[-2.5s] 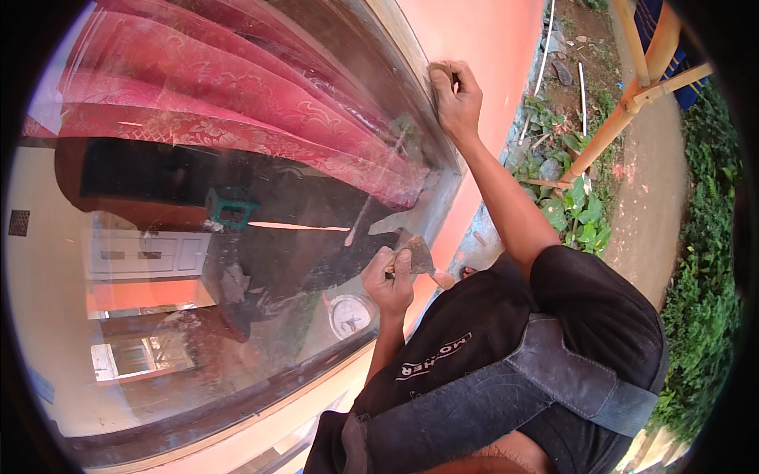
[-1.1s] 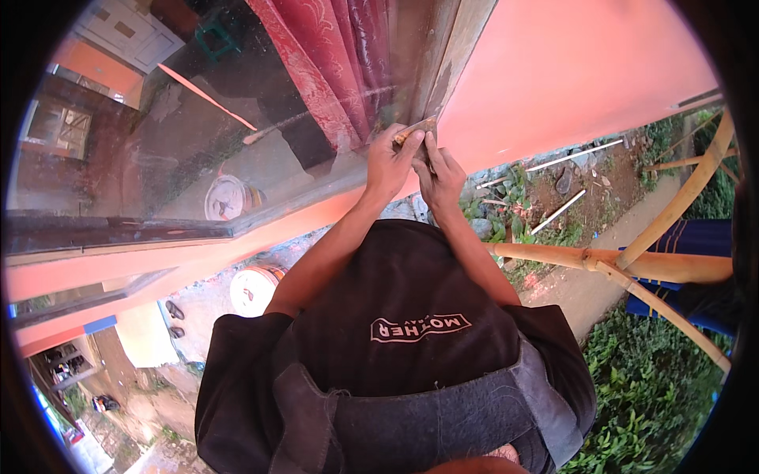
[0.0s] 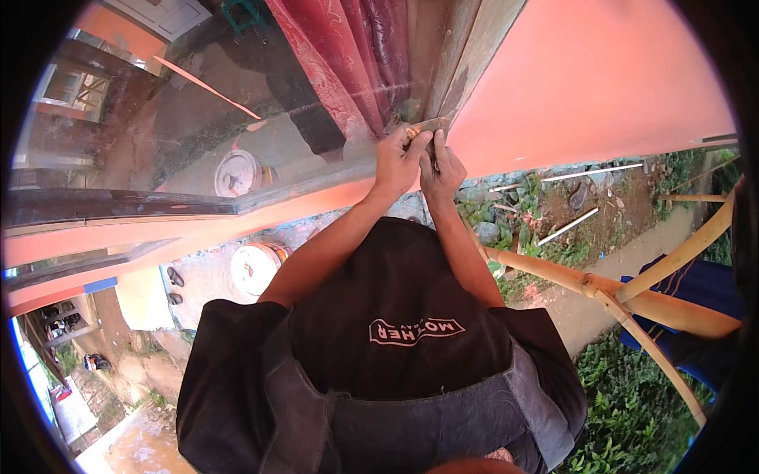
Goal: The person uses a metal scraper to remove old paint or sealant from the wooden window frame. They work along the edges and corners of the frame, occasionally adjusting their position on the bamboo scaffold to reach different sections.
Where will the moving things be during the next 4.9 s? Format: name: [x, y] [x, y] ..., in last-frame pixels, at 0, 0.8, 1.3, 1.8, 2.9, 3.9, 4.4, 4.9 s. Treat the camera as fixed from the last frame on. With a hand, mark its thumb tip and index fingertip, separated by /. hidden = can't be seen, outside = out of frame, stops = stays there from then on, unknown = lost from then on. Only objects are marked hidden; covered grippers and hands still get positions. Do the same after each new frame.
metal scraper with paint-stained blade: [426, 127] [432, 122] [432, 116] [433, 107] [424, 114] [429, 117] [428, 115] [427, 104]
small folded piece of sandpaper: [433, 158] [436, 153] [437, 148] [440, 140] [432, 144] [436, 145] [436, 142] [436, 134]
left hand: [426, 129]/[425, 128] [432, 125]/[430, 123] [435, 120]/[432, 120] [436, 109]/[432, 114] [428, 118]/[425, 119] [432, 121]/[433, 120] [433, 117]/[432, 114] [430, 113]/[427, 116]
right hand: [417, 144]/[435, 125] [419, 141]/[440, 121] [419, 137]/[440, 114] [419, 131]/[444, 104] [408, 138]/[433, 111] [413, 140]/[437, 114] [414, 138]/[438, 112] [412, 132]/[435, 104]

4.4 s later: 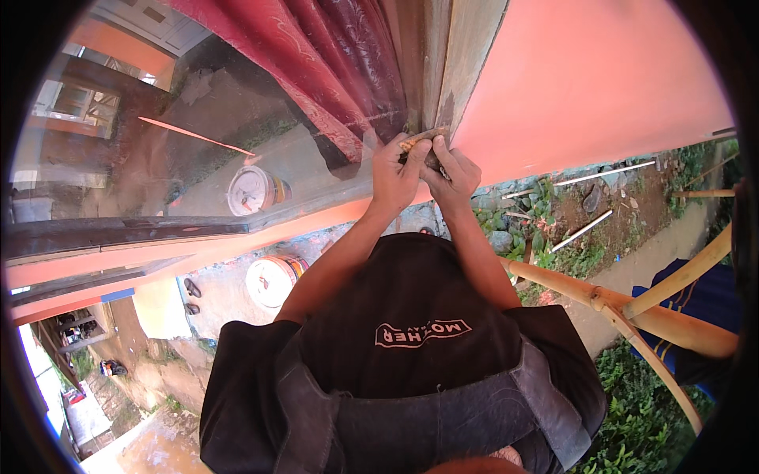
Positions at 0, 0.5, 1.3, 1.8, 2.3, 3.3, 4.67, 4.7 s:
metal scraper with paint-stained blade: [425, 136] [423, 125] [420, 123] [420, 134] [419, 121] [420, 125] stops

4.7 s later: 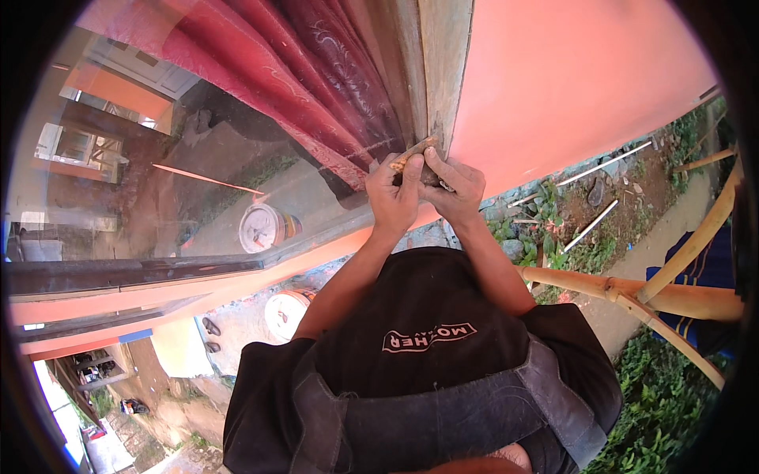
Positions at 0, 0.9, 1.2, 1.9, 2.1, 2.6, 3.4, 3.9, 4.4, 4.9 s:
metal scraper with paint-stained blade: [414, 150] [416, 143] [415, 141] [412, 128] [418, 142] [417, 146] [418, 150] [420, 151] [421, 151] [422, 145]
small folded piece of sandpaper: [433, 178] [433, 173] [435, 171] [435, 161] [437, 172] [435, 172] [435, 174] [438, 176] stops
left hand: [418, 152]/[417, 154] [419, 148]/[419, 146] [419, 141]/[420, 142] [418, 134]/[419, 139] [423, 145]/[422, 152] [421, 149]/[421, 149] [424, 156]/[424, 159] [428, 154]/[428, 154] stops
right hand: [408, 176]/[423, 144] [408, 169]/[424, 138] [409, 166]/[424, 135] [408, 161]/[424, 129] [413, 168]/[429, 140] [413, 173]/[427, 142] [415, 177]/[429, 149] [418, 177]/[432, 148] [416, 177]/[432, 144] [414, 169]/[433, 138]

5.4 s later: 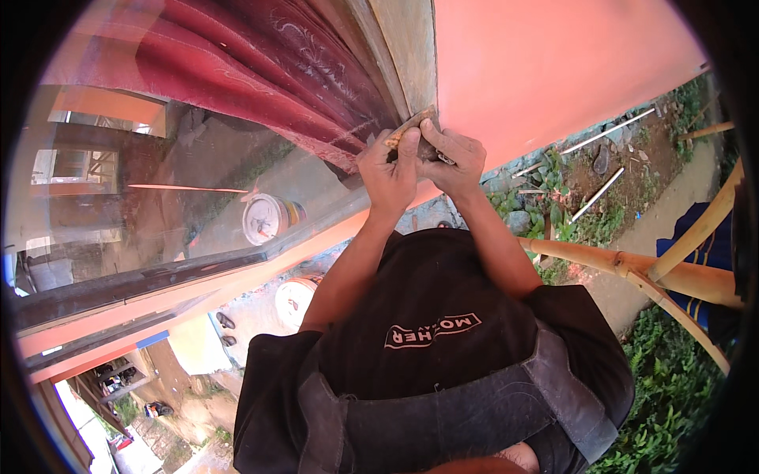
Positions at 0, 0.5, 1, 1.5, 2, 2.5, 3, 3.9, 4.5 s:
metal scraper with paint-stained blade: [410, 124] [406, 138] [404, 137] [405, 141] [407, 138] [405, 133] [409, 143] [404, 139] [396, 138]
small folded piece of sandpaper: [432, 153] [430, 162] [428, 162] [427, 165] [427, 164] [427, 160] [427, 166] [422, 163] [416, 160]
left hand: [415, 131]/[414, 142] [413, 140]/[411, 152] [410, 141]/[410, 152] [412, 144]/[410, 151] [411, 141]/[411, 149] [411, 136]/[410, 142] [414, 147]/[416, 145] [408, 143]/[409, 130] [402, 142]/[404, 129]
right hand: [407, 156]/[419, 123] [405, 167]/[416, 132] [405, 168]/[418, 131] [403, 172]/[415, 135] [405, 166]/[416, 131] [403, 164]/[416, 128] [407, 172]/[419, 139] [405, 167]/[416, 135] [401, 161]/[409, 136]

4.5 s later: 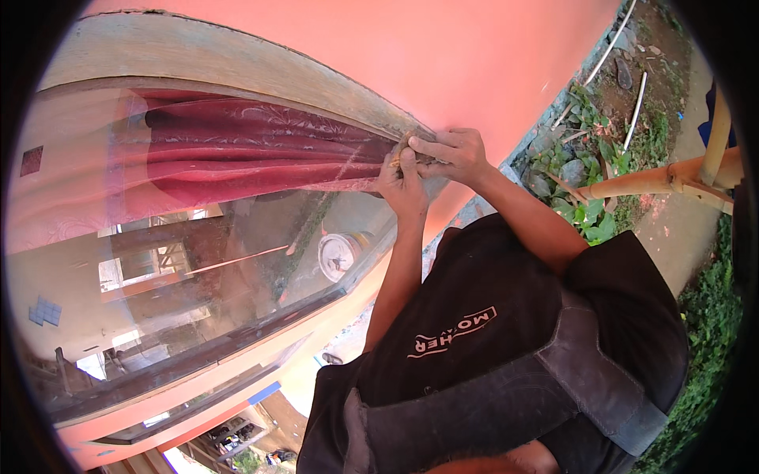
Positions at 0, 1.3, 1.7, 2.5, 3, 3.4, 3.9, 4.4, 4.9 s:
metal scraper with paint-stained blade: [401, 147] [401, 148] [376, 210] [337, 277] [338, 272] [340, 268] [338, 267] [339, 264] [350, 262]
small folded piece of sandpaper: [427, 160] [425, 160] [465, 152] [442, 114] [426, 92] [442, 103] [414, 53] [379, 34] outside
left hand: [407, 149]/[406, 136] [403, 148]/[410, 140] [366, 213]/[369, 207] [334, 272]/[336, 271] [333, 269]/[336, 267] [331, 266]/[336, 264] [329, 265]/[336, 264] [331, 265]/[338, 264] [342, 262]/[348, 261]
right hand: [417, 165]/[408, 141] [415, 169]/[409, 140] [455, 153]/[462, 135] [412, 88]/[417, 79] [394, 66]/[402, 61] [418, 81]/[424, 73] [375, 24]/[383, 20] [334, 6]/outside unknown

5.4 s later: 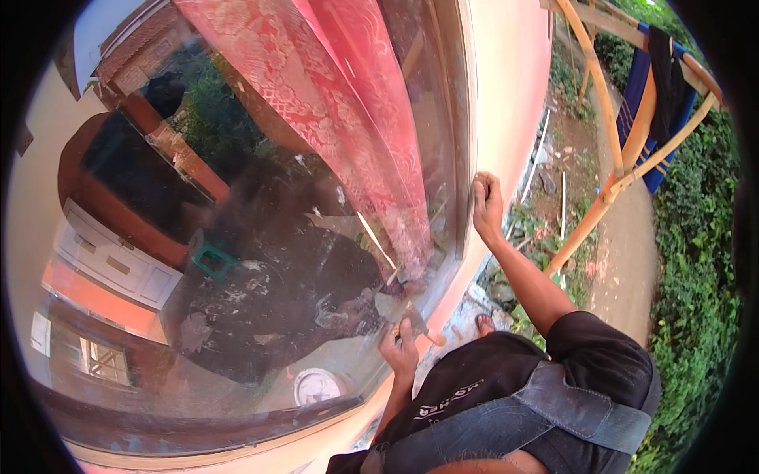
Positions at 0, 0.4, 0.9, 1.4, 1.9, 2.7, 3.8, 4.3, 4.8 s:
metal scraper with paint-stained blade: [410, 322] [432, 305] [471, 261] [468, 241] [463, 234] [454, 219] [456, 214] [457, 201] [455, 202]
small folded piece of sandpaper: [486, 192] [488, 279] [485, 263] [483, 248] [473, 242] [463, 225] [468, 219] [468, 205] [466, 205]
left hand: [406, 322]/[406, 325] [428, 302]/[430, 309] [464, 262]/[467, 270] [446, 292]/[445, 284] [440, 280]/[441, 277] stops
right hand: [479, 183]/[480, 174] [478, 280]/[479, 277] [472, 277]/[469, 242] [467, 256]/[468, 224] [459, 246]/[469, 221] [451, 233]/[459, 203] [454, 229]/[459, 197] [455, 218]/[461, 182] [453, 218]/[458, 183]

